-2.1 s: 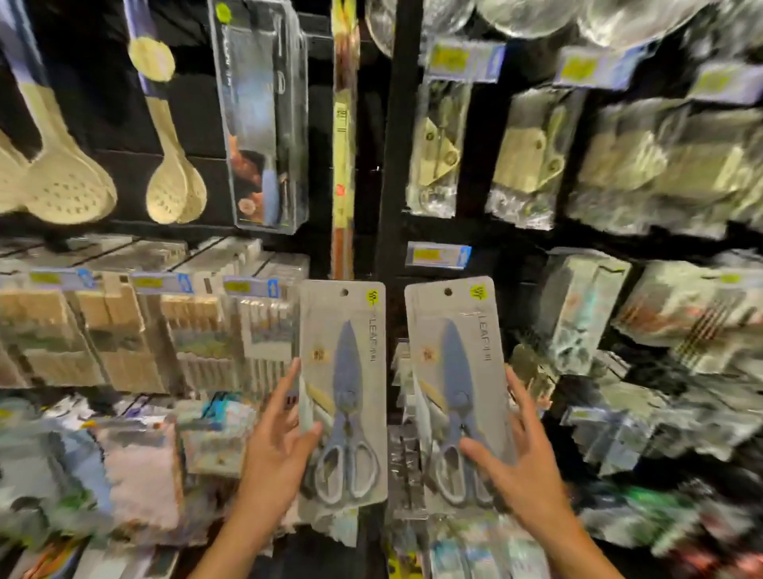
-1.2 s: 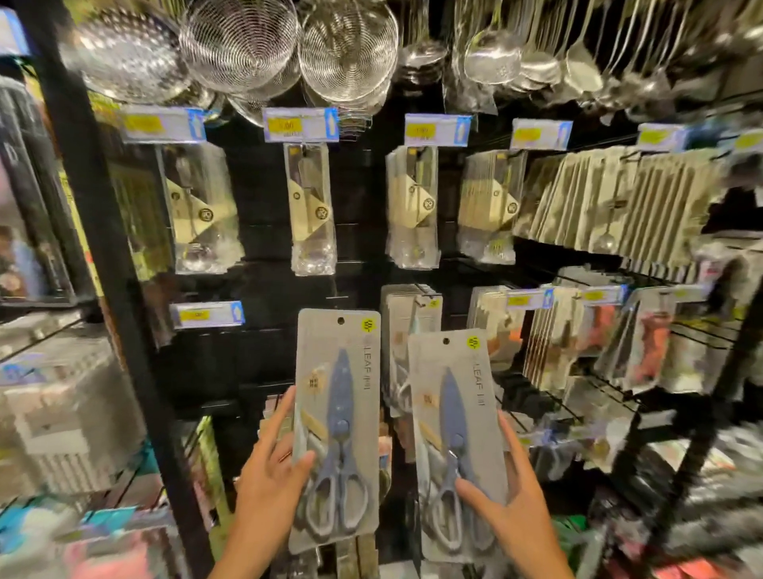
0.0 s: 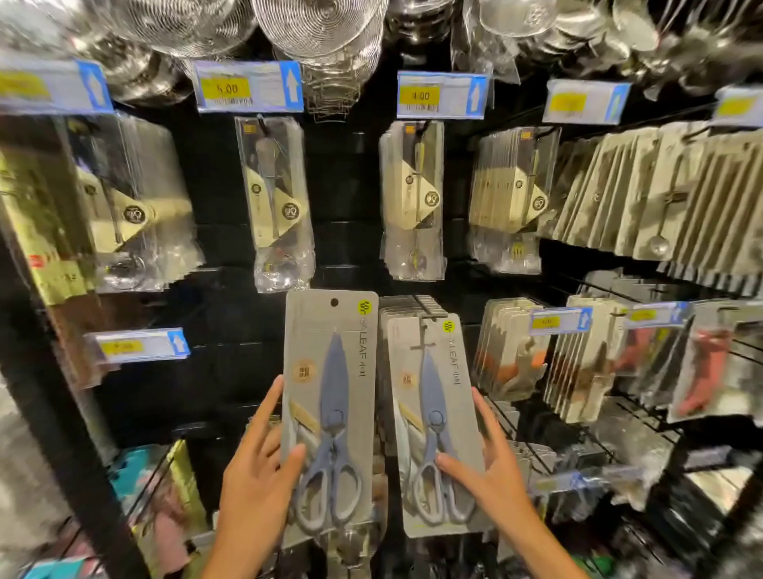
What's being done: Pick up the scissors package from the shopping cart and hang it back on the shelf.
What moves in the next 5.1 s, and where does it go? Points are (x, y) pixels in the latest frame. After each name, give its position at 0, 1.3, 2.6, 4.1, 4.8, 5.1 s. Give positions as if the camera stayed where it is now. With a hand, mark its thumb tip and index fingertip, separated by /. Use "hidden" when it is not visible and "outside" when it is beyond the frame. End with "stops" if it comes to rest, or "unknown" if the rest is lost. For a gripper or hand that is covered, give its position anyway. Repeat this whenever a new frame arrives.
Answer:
blue kitchen shears package: (330, 412) (345, 397) (420, 422) (407, 394) (414, 371) (414, 371)
blue kitchen shears package: (435, 420) (424, 374) hidden hidden hidden hidden
left hand: (310, 446)/(283, 383) (335, 432)/(309, 372) (412, 436)/(387, 372) (422, 434)/(388, 371) (293, 543)/(288, 482) outside
right hand: (435, 458)/(469, 391) (407, 436)/(420, 381) (462, 428)/(467, 382) (439, 428)/(453, 369) (365, 514)/(348, 475) outside/(236, 562)

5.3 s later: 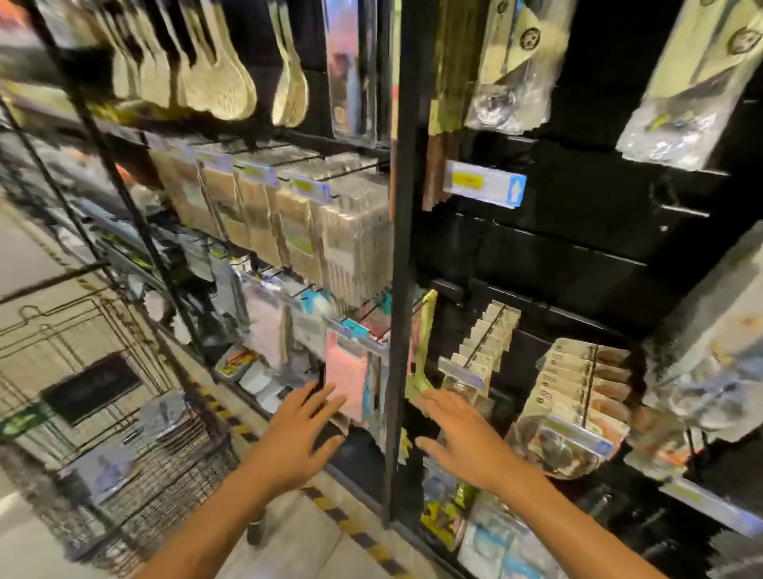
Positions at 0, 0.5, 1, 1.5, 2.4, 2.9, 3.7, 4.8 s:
blue-handled scissors package: (165, 414) (165, 414) (165, 414) (165, 414) (165, 414) (160, 416) (116, 427) (87, 443)
blue-handled scissors package: hidden hidden hidden hidden hidden hidden (139, 394) (145, 409)
left hand: (340, 433)/(340, 397) (147, 474)/(154, 445) (88, 451)/(78, 441) (90, 424)/(77, 421) (107, 452)/(99, 441) (114, 456)/(108, 442) (106, 440)/(77, 434) (87, 451)/(56, 447)
right hand: (414, 434)/(411, 394) (257, 439)/(253, 406) (202, 414)/(192, 395) (160, 398)/(151, 386) (160, 419)/(161, 413) (162, 427)/(169, 405) (136, 430)/(137, 419) (155, 426)/(169, 406)

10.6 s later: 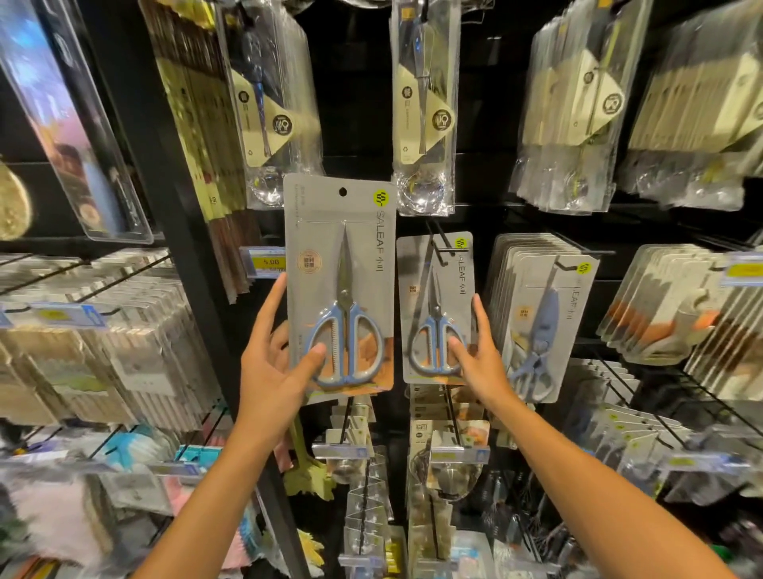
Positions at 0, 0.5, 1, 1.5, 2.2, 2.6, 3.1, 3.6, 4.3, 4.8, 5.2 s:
blue-handled scissors package: (341, 286) (345, 288) (358, 293) (400, 350) (442, 346) (438, 331) (434, 305) (432, 291) hidden hidden hidden
blue-handled scissors package: (435, 308) (432, 300) (433, 243) (433, 243) (433, 243) (433, 243) hidden hidden hidden hidden hidden
left hand: (323, 347)/(281, 280) (325, 347)/(285, 279) (332, 354)/(296, 290) (378, 398)/(344, 323) (424, 378)/(390, 308) (421, 373)/(393, 298) (429, 343)/(397, 282) (396, 384)/(389, 335) outside/(113, 566) outside outside
right hand: (451, 336)/(477, 294) (444, 335)/(472, 288) (399, 354)/(407, 306) (415, 406)/(453, 335) (460, 397)/(495, 335) (455, 379)/(484, 316) (447, 350)/(474, 291) (442, 382)/(438, 348) (205, 571)/(179, 539) outside outside

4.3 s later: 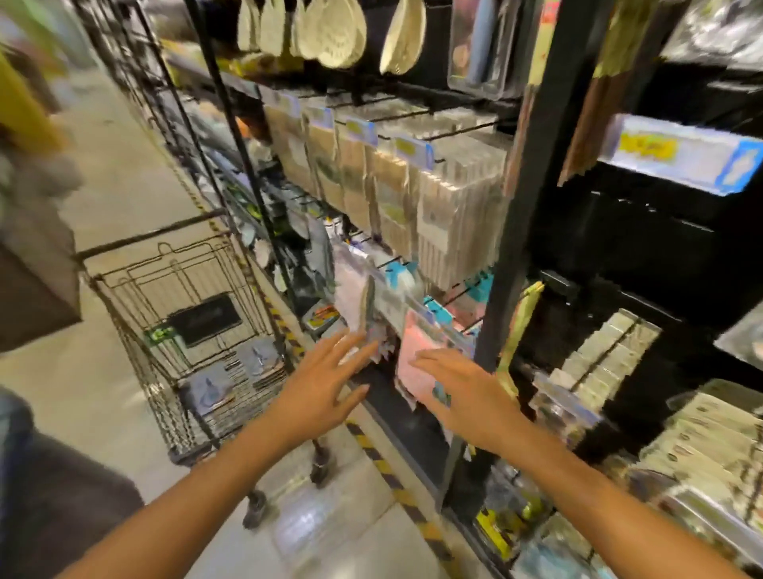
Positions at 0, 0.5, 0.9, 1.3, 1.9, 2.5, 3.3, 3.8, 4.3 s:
blue-handled scissors package: (259, 357) (259, 357) (259, 357) (259, 357) (259, 357) (259, 357) (240, 362) (221, 366) (206, 374)
blue-handled scissors package: hidden hidden hidden hidden hidden hidden (222, 320) (222, 320) (234, 342)
left hand: (371, 385)/(377, 343) (208, 409)/(207, 374) (194, 380)/(189, 360) (199, 363)/(189, 345) (203, 362)/(195, 348) (219, 390)/(213, 377) (220, 377)/(214, 370) (214, 373)/(199, 365) (202, 378)/(184, 369)
right hand: (422, 393)/(415, 359) (284, 379)/(283, 355) (252, 370)/(250, 352) (248, 342)/(247, 330) (244, 349)/(245, 342) (254, 365)/(255, 355) (243, 362)/(247, 353) (240, 362)/(248, 354) (264, 365)/(267, 350)

